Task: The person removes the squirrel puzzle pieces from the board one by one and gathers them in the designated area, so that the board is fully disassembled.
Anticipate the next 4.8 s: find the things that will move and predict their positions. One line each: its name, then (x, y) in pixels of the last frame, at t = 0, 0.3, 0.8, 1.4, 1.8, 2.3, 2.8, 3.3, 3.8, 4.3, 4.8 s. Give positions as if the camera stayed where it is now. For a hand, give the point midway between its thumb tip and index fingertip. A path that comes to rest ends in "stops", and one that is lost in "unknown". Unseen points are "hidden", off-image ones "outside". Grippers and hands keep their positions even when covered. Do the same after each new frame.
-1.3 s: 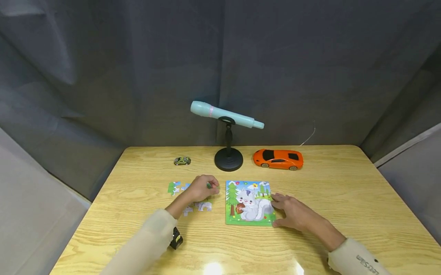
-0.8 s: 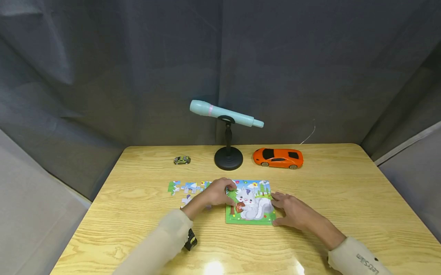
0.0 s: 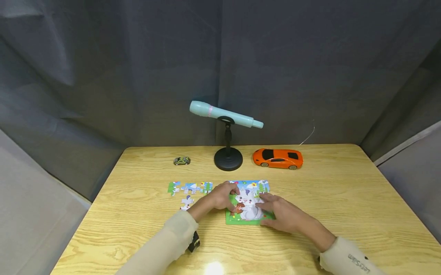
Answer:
puzzle piece with green tree and squirrel cheek: (236, 201) (236, 201) (236, 201) (236, 201) (234, 200) (207, 195) (178, 196) (170, 203) stops
left hand: (244, 202) (244, 202) (244, 201) (244, 191) (240, 188) (215, 185) (187, 188) (180, 194) (181, 192) (207, 182) (239, 189)
right hand: (264, 212) (254, 215) (252, 215) (252, 216) (252, 215) (252, 215) (252, 215) (252, 216) (252, 216) (256, 214) (272, 212)

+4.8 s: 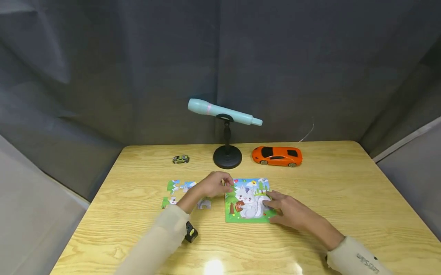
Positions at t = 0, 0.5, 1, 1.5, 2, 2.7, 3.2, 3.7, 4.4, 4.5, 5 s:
corner puzzle piece with tail base and grass: (265, 213) (265, 213) (265, 213) (265, 213) (262, 212) (238, 211) (212, 215) (203, 222) (204, 228) stops
left hand: (239, 187) (261, 201) (266, 208) (266, 207) (267, 200) (243, 197) (219, 203) (210, 210) (220, 202) (225, 202) (248, 203)

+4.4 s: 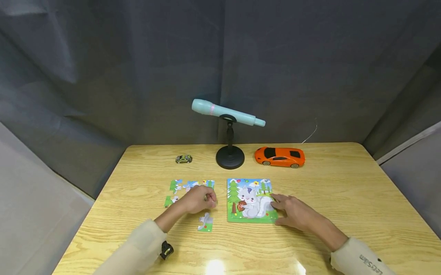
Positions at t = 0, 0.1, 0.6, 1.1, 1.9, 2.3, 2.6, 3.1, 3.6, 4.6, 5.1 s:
puzzle piece with white squirrel body: (252, 212) (252, 212) (252, 212) (252, 212) (252, 213) (252, 213) (249, 213) (220, 209) (195, 212) (186, 224) (187, 224)
left hand: (222, 202) (227, 201) (250, 203) (256, 209) (255, 206) (255, 203) (253, 205) (224, 200) (198, 203) (192, 212) (208, 200)

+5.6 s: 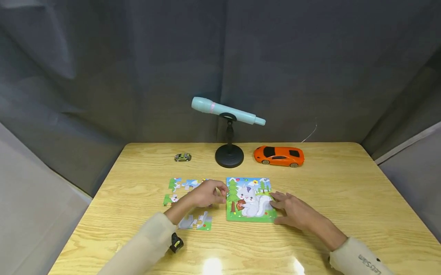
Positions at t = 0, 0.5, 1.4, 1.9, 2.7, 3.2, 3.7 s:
corner puzzle piece with tree trunk and acorn: (235, 210) (235, 210) (235, 212) (235, 209) (196, 206) (167, 214) (166, 221)
left hand: (233, 195) (244, 203) (245, 203) (243, 198) (204, 194) (177, 201) (176, 209)

